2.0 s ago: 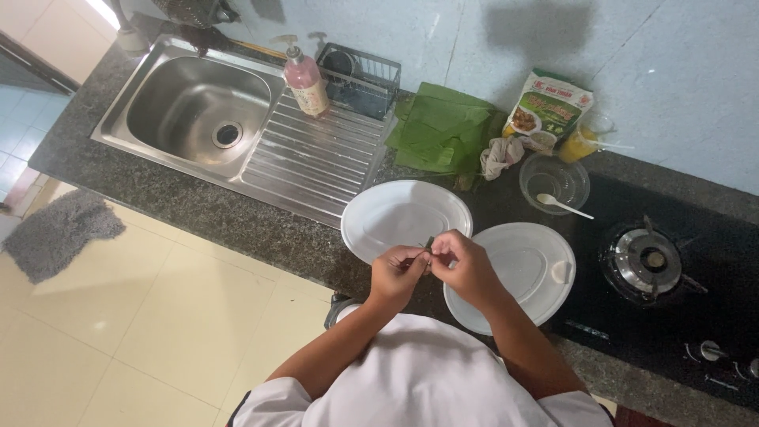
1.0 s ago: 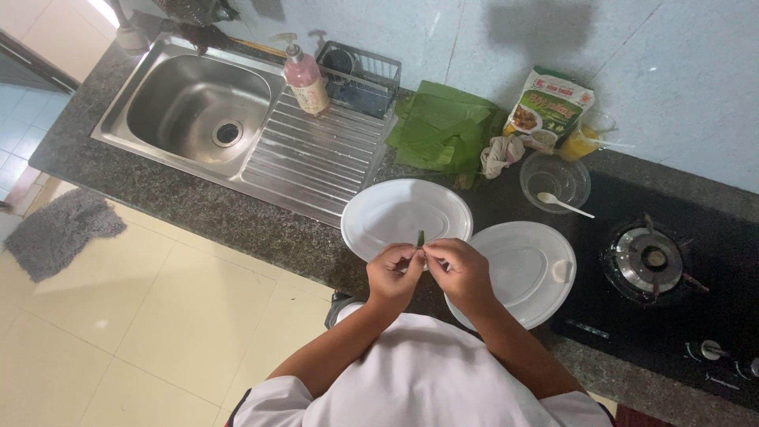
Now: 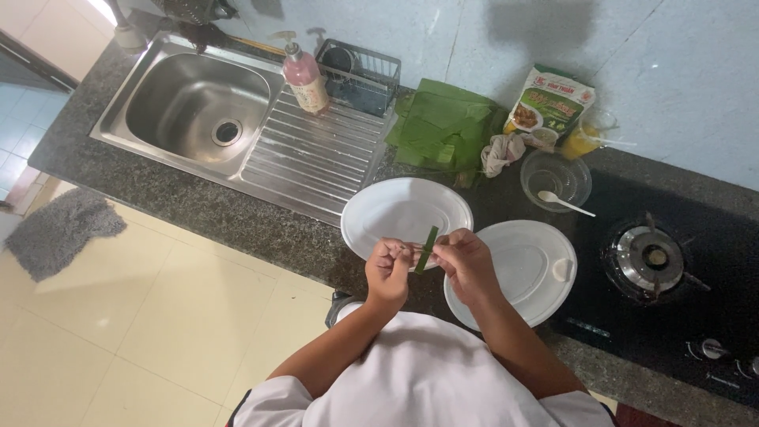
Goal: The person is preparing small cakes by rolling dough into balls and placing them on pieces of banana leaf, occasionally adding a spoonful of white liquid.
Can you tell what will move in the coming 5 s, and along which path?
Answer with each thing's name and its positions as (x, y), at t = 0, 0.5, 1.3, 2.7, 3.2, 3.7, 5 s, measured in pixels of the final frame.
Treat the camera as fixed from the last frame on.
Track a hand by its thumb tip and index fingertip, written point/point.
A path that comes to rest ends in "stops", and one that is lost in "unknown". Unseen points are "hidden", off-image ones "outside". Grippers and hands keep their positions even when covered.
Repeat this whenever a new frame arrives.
tied banana leaf roll: (426, 249) (428, 250) (425, 245) (532, 269) (542, 257) (543, 265) (543, 265)
left hand: (405, 247)/(406, 255) (401, 253)/(400, 260) (401, 249)/(399, 252) (391, 254)/(394, 246) (388, 254)/(390, 247) (376, 255)/(377, 252) (371, 245)/(373, 241)
right hand: (434, 248)/(451, 246) (443, 244)/(465, 245) (451, 237)/(443, 237) (533, 270)/(539, 271) (543, 264)/(547, 267) (471, 190)/(473, 192) (499, 124)/(500, 127)

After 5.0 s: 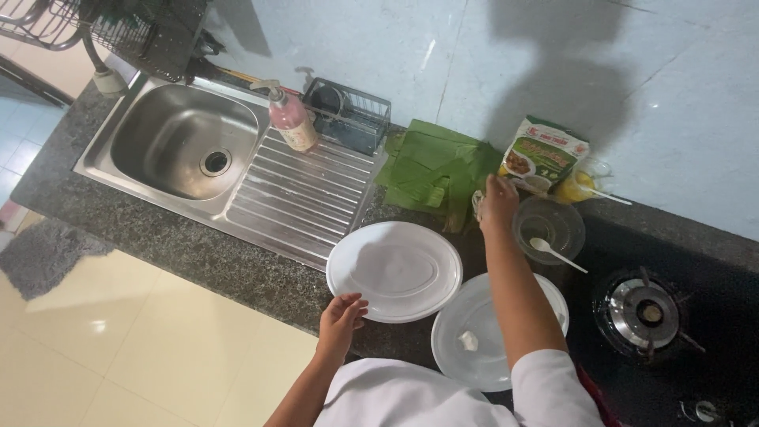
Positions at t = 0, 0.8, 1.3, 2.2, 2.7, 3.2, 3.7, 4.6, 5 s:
small banana leaf piece: hidden (423, 291) (419, 304) (418, 345) (364, 279) (395, 295) (393, 276) stops
left hand: (357, 302)/(360, 297) (412, 288)/(416, 279) (430, 324)/(418, 320) (414, 318)/(419, 321) (350, 266)/(357, 264) (385, 288)/(385, 280) (374, 278)/(368, 265) (373, 328)/(377, 318) (353, 336)/(357, 328)
right hand: (491, 177)/(493, 176) (438, 295)/(439, 285) (423, 325)/(436, 288) (424, 326)/(425, 320) (412, 380)/(416, 377) (458, 238)/(459, 241) (462, 213)/(476, 210) (539, 315)/(556, 309) (562, 259)/(578, 263)

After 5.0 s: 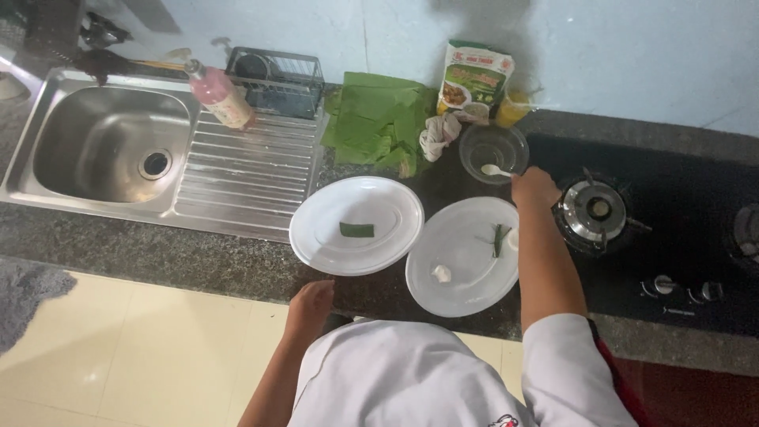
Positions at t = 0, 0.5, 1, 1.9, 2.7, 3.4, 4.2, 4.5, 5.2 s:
white plastic spoon: (504, 173) (510, 167) (512, 161) (512, 161) (512, 161) (512, 161) (512, 161) (512, 161) (504, 156)
white plastic spoon: (531, 107) (531, 107) (531, 107) (535, 89) (487, 241) (468, 277) (467, 270) stops
left hand: (329, 291)/(331, 283) (322, 290)/(324, 281) (322, 288)/(324, 280) (325, 276)/(328, 273) (366, 282)/(367, 276) (420, 302)/(422, 299) (410, 292)/(412, 283) (354, 284)/(355, 274) (337, 275)/(339, 265)
right hand: (514, 176)/(530, 178) (524, 173)/(526, 174) (521, 143)/(554, 137) (555, 103)/(551, 118) (503, 253)/(508, 250) (487, 282)/(485, 286) (489, 266)/(502, 267) (516, 176)/(517, 170) (515, 161)/(515, 165)

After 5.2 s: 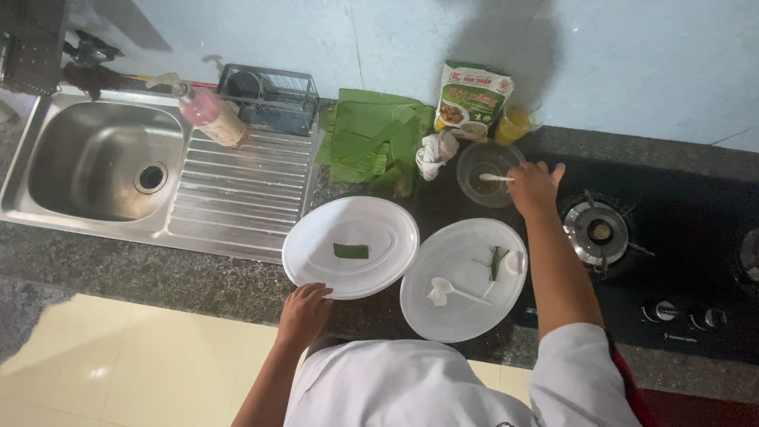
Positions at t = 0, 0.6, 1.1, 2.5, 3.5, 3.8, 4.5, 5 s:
white plastic spoon: (502, 178) (505, 181) (365, 255) (492, 286) stops
white plastic spoon: (460, 293) (460, 293) (460, 293) (460, 293) (462, 290) (454, 305) (450, 306) (446, 307)
left hand: (328, 302)/(330, 290) (342, 306)/(338, 286) (355, 296)/(343, 276) (353, 292)/(348, 283) (416, 343)/(436, 316) stops
right hand: (513, 183)/(513, 187) (506, 194)/(507, 194) (374, 258)/(377, 262) (498, 292)/(500, 288) (472, 295)/(473, 293) (473, 321)/(469, 310) (468, 324)/(463, 315) (457, 321)/(458, 320)

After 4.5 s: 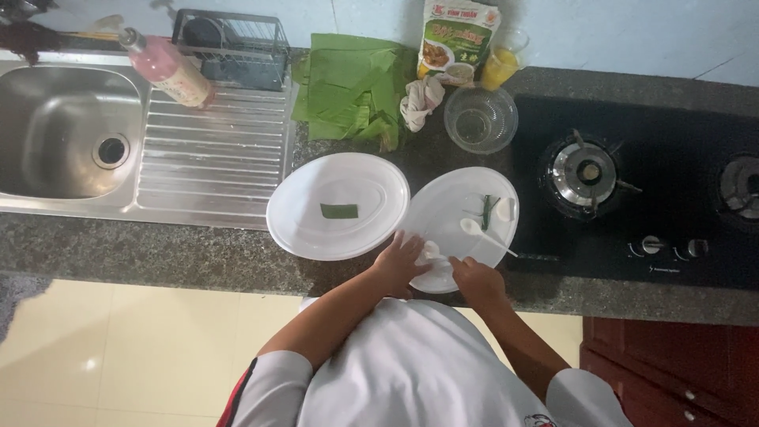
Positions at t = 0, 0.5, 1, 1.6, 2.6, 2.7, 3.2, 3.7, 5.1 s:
white plastic spoon: (441, 256) (437, 257) (436, 261) (447, 267) (394, 247) (383, 246) (442, 218) (451, 244) (227, 395)
small white dough piece: hidden hidden hidden (438, 264) (382, 241) (373, 240) (334, 250) (292, 261) hidden
left hand: (410, 300)/(430, 267) (411, 300)/(430, 269) (417, 300)/(430, 271) (418, 278)/(420, 253) (344, 200)/(402, 189) (324, 202)/(383, 182) (333, 209)/(346, 191) (234, 237)/(294, 196) (111, 249)/(147, 208)
right hand: (459, 272)/(454, 264) (449, 270)/(450, 269) (443, 259)/(444, 267) (453, 268)/(455, 278) (412, 254)/(403, 244) (406, 252)/(394, 242) (456, 228)/(453, 219) (455, 251)/(460, 239) (148, 383)/(120, 310)

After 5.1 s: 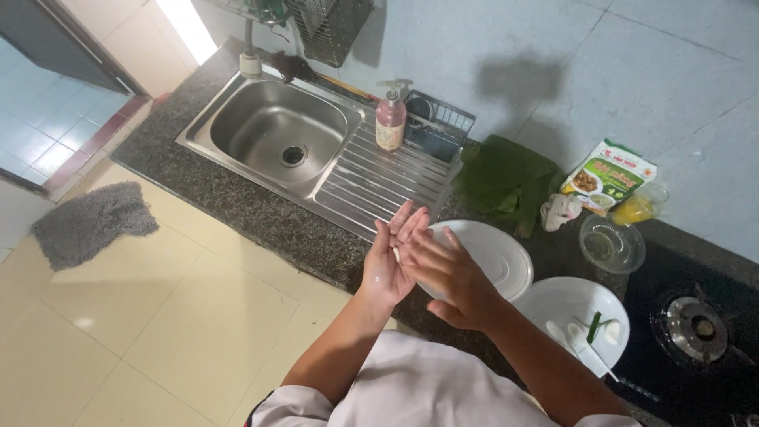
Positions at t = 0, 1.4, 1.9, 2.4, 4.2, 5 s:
left hand: (378, 223)/(412, 207) (402, 256)/(435, 243) (383, 231)/(408, 245) (397, 262)/(397, 244) (405, 249)/(448, 246) (391, 246)/(433, 232)
right hand: (422, 318)/(398, 263) (386, 309)/(364, 272) (401, 269)/(389, 226) (382, 287)/(356, 247) (418, 253)/(455, 237) (420, 292)/(416, 281)

